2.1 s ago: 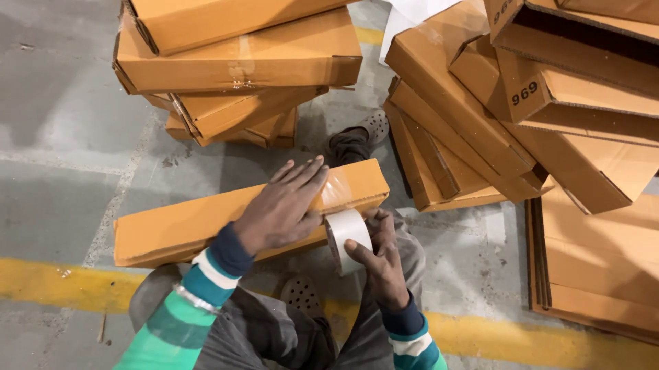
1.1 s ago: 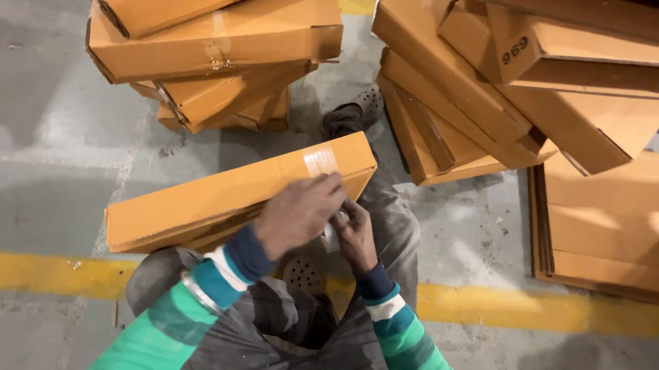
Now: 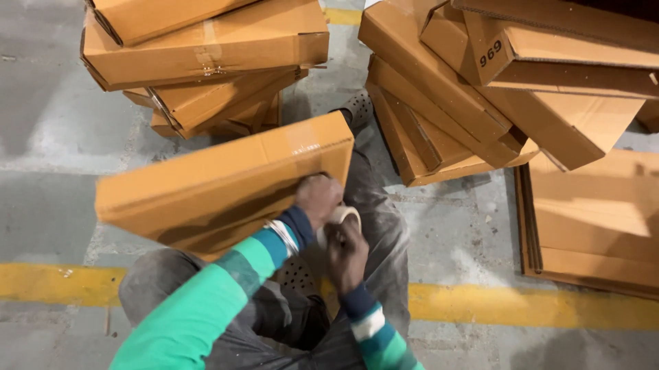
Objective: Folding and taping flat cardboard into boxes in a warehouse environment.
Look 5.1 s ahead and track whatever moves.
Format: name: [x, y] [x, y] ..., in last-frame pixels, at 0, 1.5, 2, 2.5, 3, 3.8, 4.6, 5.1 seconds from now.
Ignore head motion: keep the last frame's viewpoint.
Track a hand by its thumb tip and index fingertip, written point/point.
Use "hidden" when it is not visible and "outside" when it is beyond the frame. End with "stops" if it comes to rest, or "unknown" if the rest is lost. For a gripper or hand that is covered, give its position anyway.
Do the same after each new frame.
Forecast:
flat brown cardboard box: [229, 187] [232, 197] [238, 197] [240, 192] [266, 178] [264, 161] [228, 172] [228, 172]
roll of clear packing tape: [343, 223] [319, 194] [309, 235] [355, 242] [354, 242] [337, 226] [260, 223] [268, 219]
left hand: [329, 195]/[327, 194] [345, 158]/[304, 157] [342, 156]/[307, 156] [233, 216]/[223, 145] [257, 179]/[221, 123] [285, 198]/[253, 149] [156, 192]/[168, 195] [188, 197]/[199, 205]
right hand: [332, 227]/[332, 225] [316, 190]/[327, 186] [317, 221]/[324, 217] [359, 237]/[363, 227] [354, 241]/[358, 231] [347, 234]/[346, 218] [256, 219]/[246, 194] [282, 204]/[278, 199]

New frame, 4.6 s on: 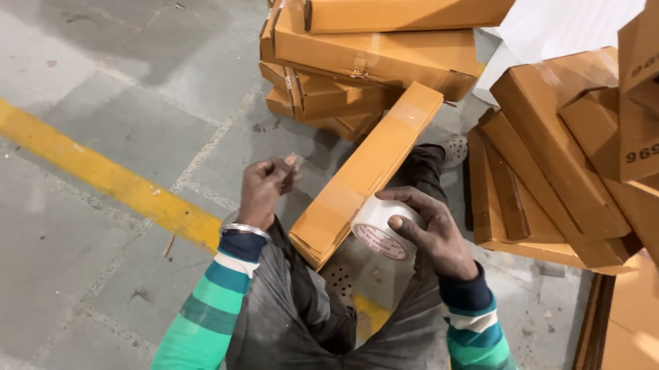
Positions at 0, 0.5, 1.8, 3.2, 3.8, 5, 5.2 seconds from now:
flat brown cardboard box: [366, 175] [366, 175] [367, 171] [365, 151] [357, 156] [375, 159] [371, 155]
roll of clear packing tape: [387, 228] [381, 226] [379, 228] [337, 232] hidden [339, 202] [335, 205]
left hand: [292, 164]/[296, 170] [304, 178]/[307, 188] [317, 194]/[313, 199] [334, 213]/[338, 175] [348, 212]/[345, 212] [342, 155]/[315, 159] [338, 156]/[307, 165]
right hand: [389, 223]/[381, 198] [403, 218]/[395, 212] [404, 222]/[396, 217] [332, 215]/[329, 209] [337, 221]/[338, 215] [344, 203]/[351, 188] [340, 204]/[345, 194]

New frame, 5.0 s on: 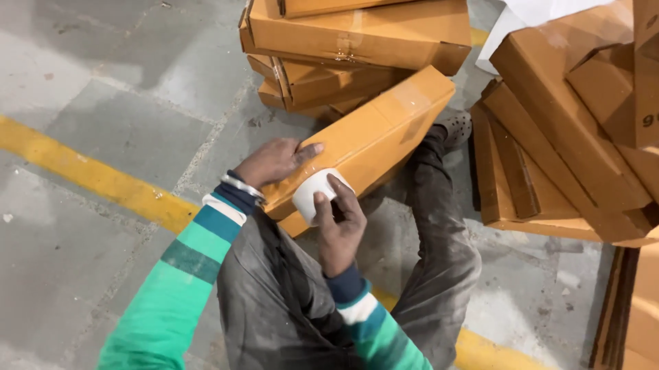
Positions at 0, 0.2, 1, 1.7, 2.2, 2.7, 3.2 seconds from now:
flat brown cardboard box: [355, 146] [352, 142] [344, 154] outside outside hidden hidden
roll of clear packing tape: [319, 196] [317, 199] [358, 248] [364, 268] [392, 247] [419, 246] [377, 259]
left hand: [319, 146]/[294, 152] [314, 147]/[286, 159] [324, 196]/[311, 124] outside [366, 170]/[363, 160] [384, 261]/[393, 230] [410, 246]/[421, 230]
right hand: [323, 198]/[331, 181] [322, 198]/[327, 187] [364, 239]/[363, 231] [371, 261]/[368, 251] [389, 258]/[387, 248] [429, 259]/[419, 255] [416, 270]/[421, 232]

